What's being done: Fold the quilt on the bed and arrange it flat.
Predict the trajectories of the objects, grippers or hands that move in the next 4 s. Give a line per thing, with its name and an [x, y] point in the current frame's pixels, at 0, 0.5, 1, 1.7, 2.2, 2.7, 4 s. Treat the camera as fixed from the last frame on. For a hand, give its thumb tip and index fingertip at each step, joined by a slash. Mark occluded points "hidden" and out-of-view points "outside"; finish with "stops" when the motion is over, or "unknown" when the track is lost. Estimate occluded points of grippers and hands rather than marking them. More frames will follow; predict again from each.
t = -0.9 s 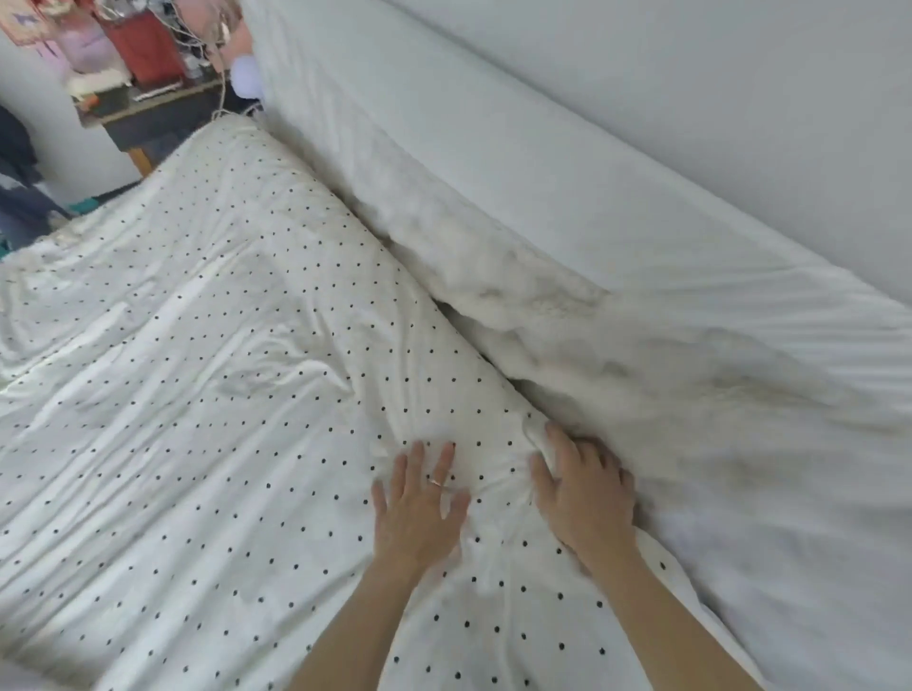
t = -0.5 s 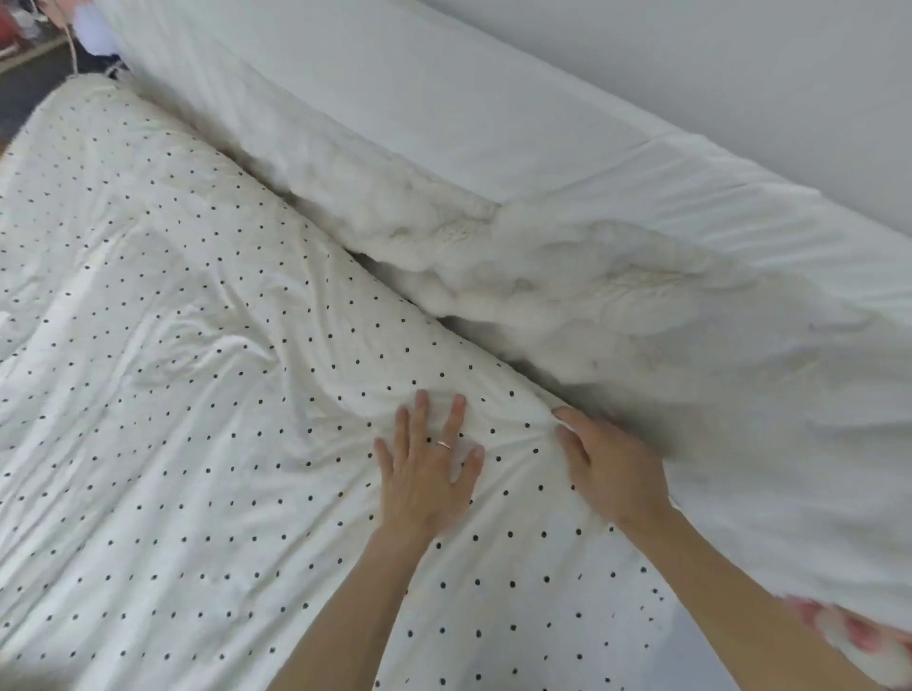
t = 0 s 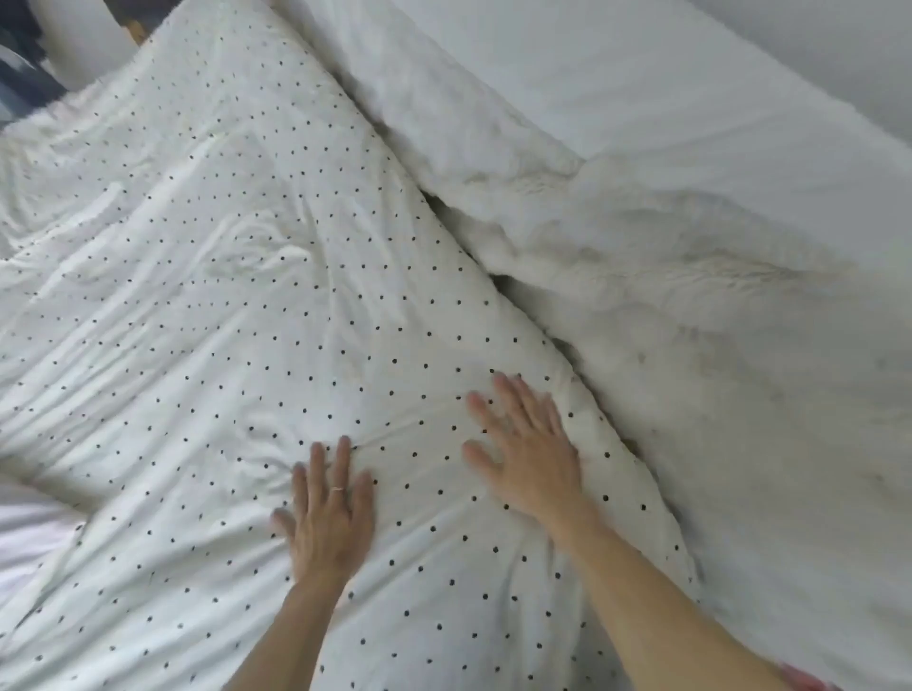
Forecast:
white polka-dot quilt with lilac underside: [285, 385] [77, 518] outside outside outside outside hidden
left hand: [364, 474]/[344, 440] [264, 589]/[261, 557] unknown
right hand: [464, 447]/[467, 395] [298, 514]/[282, 445] unknown

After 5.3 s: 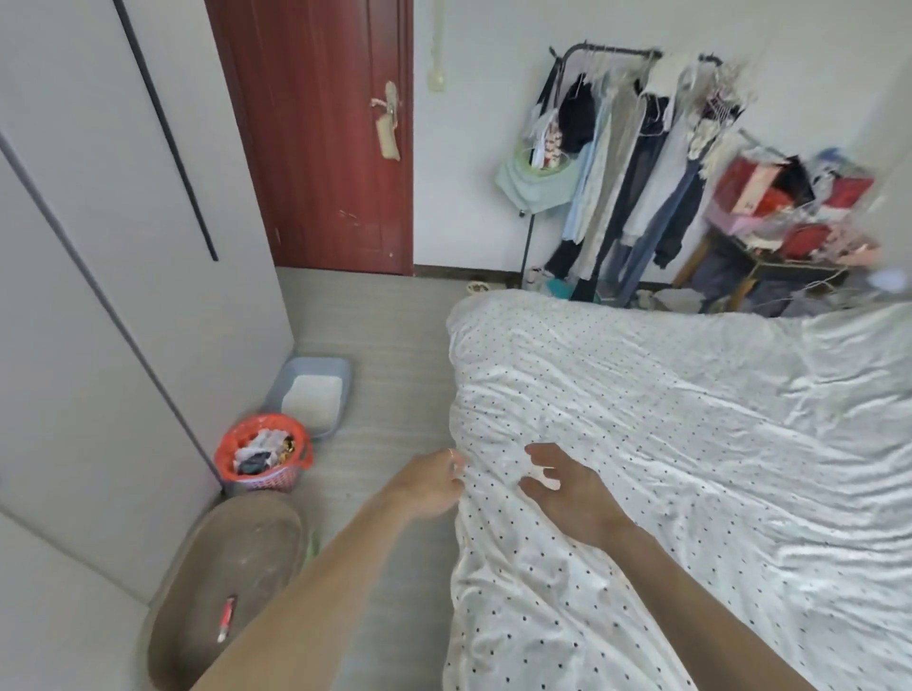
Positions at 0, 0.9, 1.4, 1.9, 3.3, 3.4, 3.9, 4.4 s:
white polka-dot quilt with lilac underside: [684, 484] [554, 356] [531, 359] [538, 381] [678, 599] [685, 583] [830, 573] outside
left hand: [454, 480]/[463, 463] [467, 358]/[447, 365] [440, 351]/[436, 360] [465, 416]/[448, 433] [487, 690]/[482, 642] [538, 689]/[535, 641] [789, 680]/[772, 635] outside/[846, 679]
right hand: [523, 479]/[525, 449] [507, 334]/[526, 324] [460, 344]/[456, 341] [460, 457]/[460, 446] outside outside [862, 655]/[877, 632] outside

